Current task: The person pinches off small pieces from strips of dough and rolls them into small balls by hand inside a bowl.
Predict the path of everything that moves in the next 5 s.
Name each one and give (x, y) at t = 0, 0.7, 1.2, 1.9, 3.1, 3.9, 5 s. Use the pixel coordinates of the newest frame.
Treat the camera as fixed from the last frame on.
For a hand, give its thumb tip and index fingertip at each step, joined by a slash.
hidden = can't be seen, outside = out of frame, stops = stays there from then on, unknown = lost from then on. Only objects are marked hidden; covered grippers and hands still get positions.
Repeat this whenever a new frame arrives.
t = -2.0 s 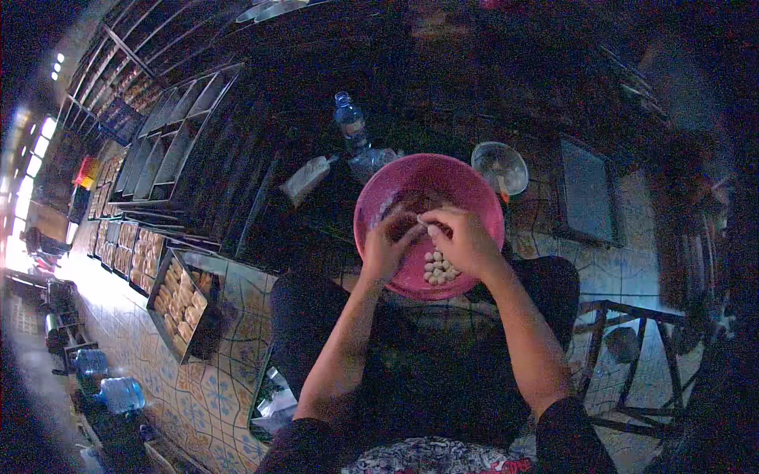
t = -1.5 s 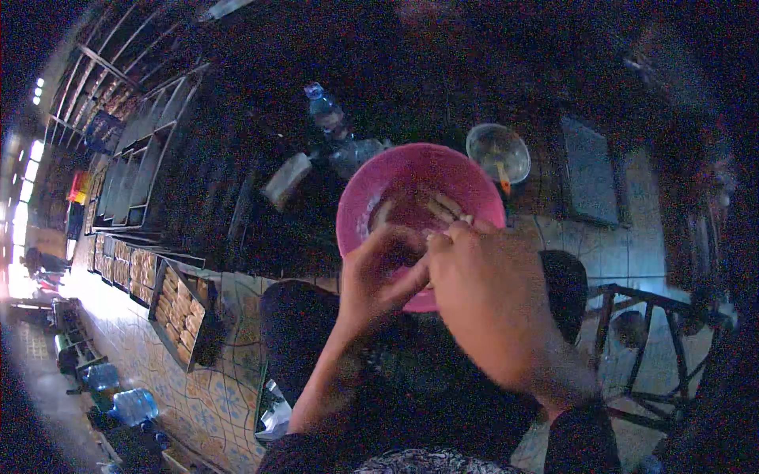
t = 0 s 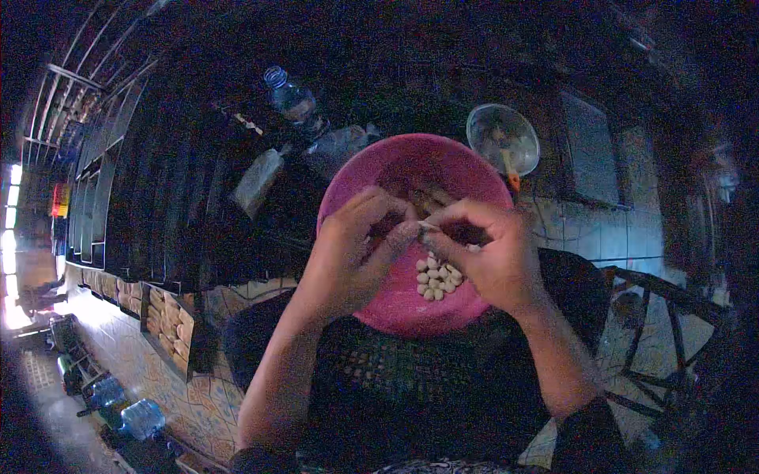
left hand: (411, 230)/(406, 214) (416, 216)/(410, 216) (406, 207)/(400, 206) (408, 218)/(401, 211) (402, 216)/(410, 218) (409, 223)/(405, 224) (387, 231)/(382, 229)
right hand: (427, 243)/(429, 220) (428, 226)/(426, 205) (427, 217)/(423, 204) (423, 225)/(425, 211) (422, 228)/(422, 213) (426, 226)/(425, 206) (422, 249)/(421, 237)

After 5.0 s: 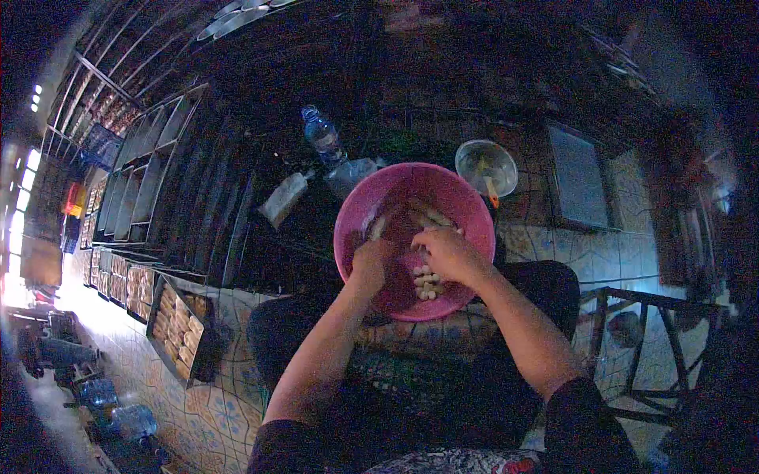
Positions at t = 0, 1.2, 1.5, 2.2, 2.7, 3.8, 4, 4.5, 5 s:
left hand: (390, 241)/(386, 241) (408, 227)/(402, 226) (403, 227)/(406, 225) (414, 222)/(413, 229) (405, 213)/(400, 206) (405, 211)/(403, 208) (405, 214)/(399, 210) (417, 219)/(420, 224) (406, 214)/(401, 208)
right hand: (416, 248)/(416, 240) (416, 231)/(410, 218) (417, 234)/(415, 220) (421, 225)/(422, 215) (426, 219)/(425, 208) (422, 222)/(429, 210) (418, 226)/(418, 210) (419, 238)/(422, 227) (417, 228)/(417, 205)

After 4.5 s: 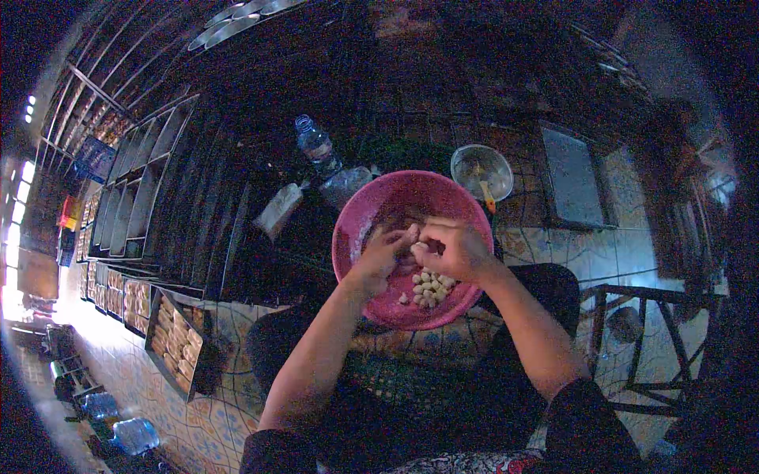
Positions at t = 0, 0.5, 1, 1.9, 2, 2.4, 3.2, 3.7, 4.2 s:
small dough ball: (419, 246) (413, 231) (406, 228) hidden hidden hidden hidden hidden hidden
left hand: (415, 228)/(418, 232) (404, 223)/(399, 217) (399, 228)/(392, 216) (376, 241)/(376, 231) (385, 234)/(378, 233) (377, 233)/(377, 233) (374, 235)/(372, 227) (386, 251)/(390, 236) (386, 258)/(395, 238)
right hand: (418, 247)/(421, 236) (416, 237)/(415, 213) (411, 236)/(406, 206) (409, 282)/(402, 271) (408, 281)/(408, 278) (409, 278)/(406, 273) (432, 243)/(428, 225) (427, 231)/(429, 223) (428, 236)/(434, 223)

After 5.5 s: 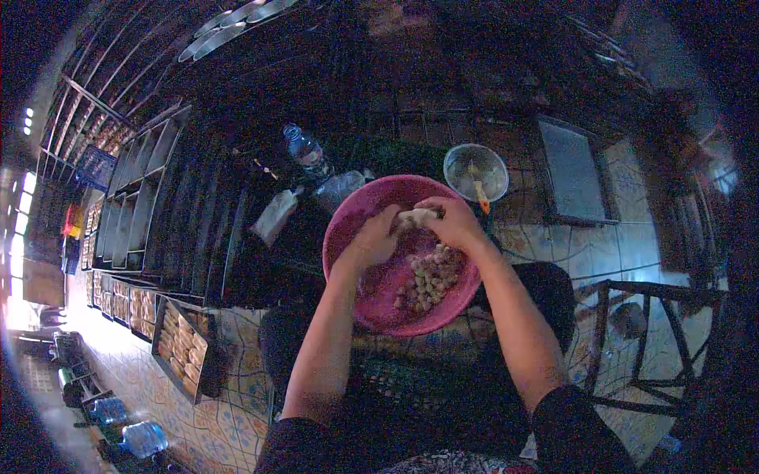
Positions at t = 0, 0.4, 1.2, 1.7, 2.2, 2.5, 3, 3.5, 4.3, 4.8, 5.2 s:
pale dough strip: (416, 217) (405, 223) (407, 211) (384, 220) (397, 246) (400, 246) (408, 240) (405, 244) (408, 243) (394, 232) (415, 234)
left hand: (404, 218)/(399, 215) (394, 232)/(390, 228) (377, 211)/(393, 223) (374, 204)/(396, 212) (404, 234)/(399, 234) (392, 226)/(396, 222) (393, 237)/(392, 237) (383, 231)/(390, 234) (400, 244)/(396, 237) (396, 225)/(411, 236) (400, 234)/(409, 231)
right hand: (424, 213)/(421, 200) (425, 210)/(427, 209) (429, 190)/(432, 187) (397, 238)/(392, 218) (411, 241)/(405, 232) (400, 240)/(402, 235) (403, 237)/(419, 237) (413, 248)/(415, 238) (412, 235)/(414, 228) (406, 212)/(403, 221) (415, 203)/(424, 215)

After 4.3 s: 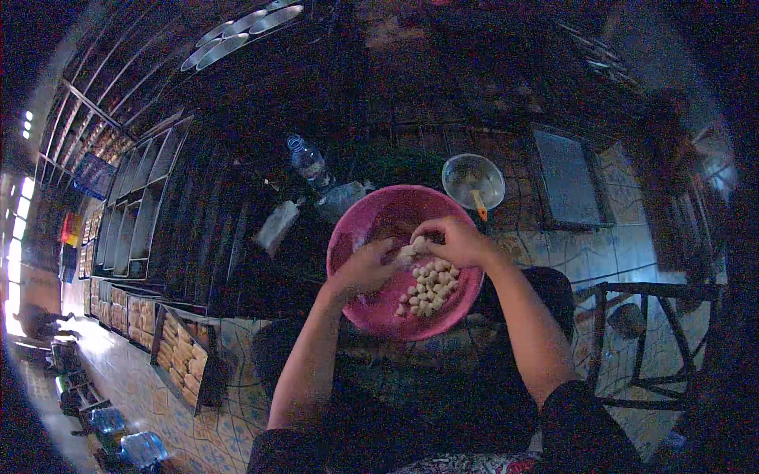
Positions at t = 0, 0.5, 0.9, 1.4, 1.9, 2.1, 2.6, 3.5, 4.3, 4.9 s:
pale dough strip: (413, 249) (400, 240) (419, 242) (422, 239) (427, 233) (426, 231) (436, 250) (407, 241) (409, 246) (416, 239)
left hand: (403, 251)/(399, 245) (398, 233)/(413, 244) (403, 243)/(410, 239) (419, 244)/(414, 235) (417, 262)/(406, 268) (403, 241)/(401, 243) (433, 259)/(431, 246) (403, 249)/(406, 235) (406, 247)/(405, 239) (414, 248)/(414, 245)
right hand: (415, 242)/(416, 236) (409, 221)/(405, 229) (416, 212)/(426, 223) (432, 202)/(422, 207) (447, 192)/(434, 199) (441, 184)/(430, 197) (450, 194)/(432, 204) (411, 243)/(407, 228) (419, 251)/(416, 239) (426, 228)/(423, 221)

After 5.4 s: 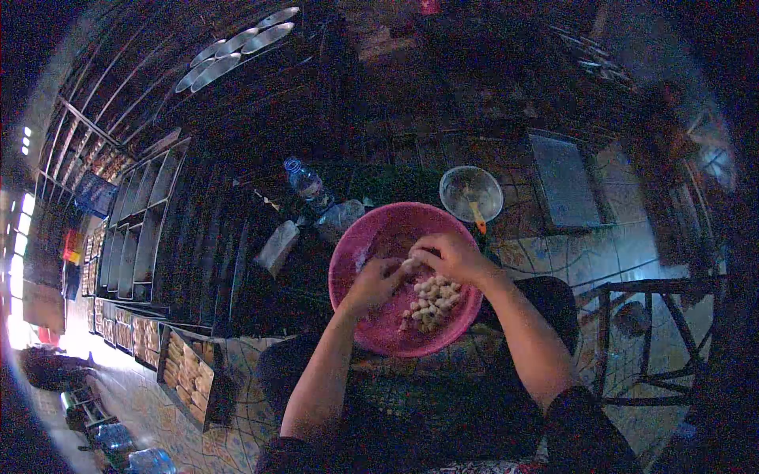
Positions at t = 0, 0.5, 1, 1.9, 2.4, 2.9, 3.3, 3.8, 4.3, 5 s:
small dough ball: hidden hidden hidden (402, 276) (427, 246) (421, 253) (411, 254) (404, 253) (393, 248) (414, 261)
left hand: (412, 264)/(407, 260) (404, 270)/(401, 263) (394, 273)/(398, 260) (392, 274)/(382, 254) (389, 293)/(387, 285) (380, 262)/(390, 265) (403, 258)/(397, 254) (402, 255)/(401, 253) (386, 244)/(391, 243) (399, 261)/(397, 245)
right hand: (415, 258)/(414, 251) (411, 272)/(411, 261) (412, 269)/(407, 254) (408, 279)/(399, 269) (427, 249)/(433, 247) (427, 257)/(419, 246) (415, 253)/(413, 242) (411, 255)/(411, 238) (404, 259)/(405, 243) (415, 264)/(414, 251)

